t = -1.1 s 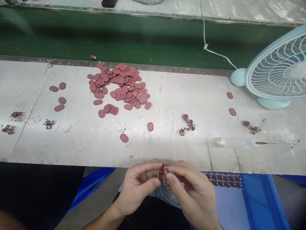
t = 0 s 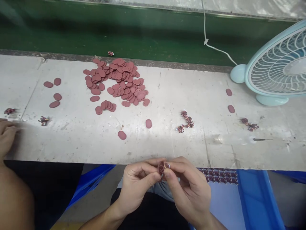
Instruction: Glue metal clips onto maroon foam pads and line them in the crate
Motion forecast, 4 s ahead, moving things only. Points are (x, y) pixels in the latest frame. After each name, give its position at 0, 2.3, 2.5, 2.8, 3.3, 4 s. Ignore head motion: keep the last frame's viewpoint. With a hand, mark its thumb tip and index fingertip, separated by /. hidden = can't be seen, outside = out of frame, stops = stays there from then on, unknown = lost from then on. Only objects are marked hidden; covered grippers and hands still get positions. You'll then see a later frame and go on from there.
maroon oval foam pad: (122, 135) hidden (139, 154) (142, 156) (148, 161) (158, 170)
right hand: (167, 172)/(164, 168) (214, 195)/(206, 191) (238, 201)/(234, 195) (168, 77)/(165, 71) (160, 57)/(164, 53) (252, 150)/(234, 135)

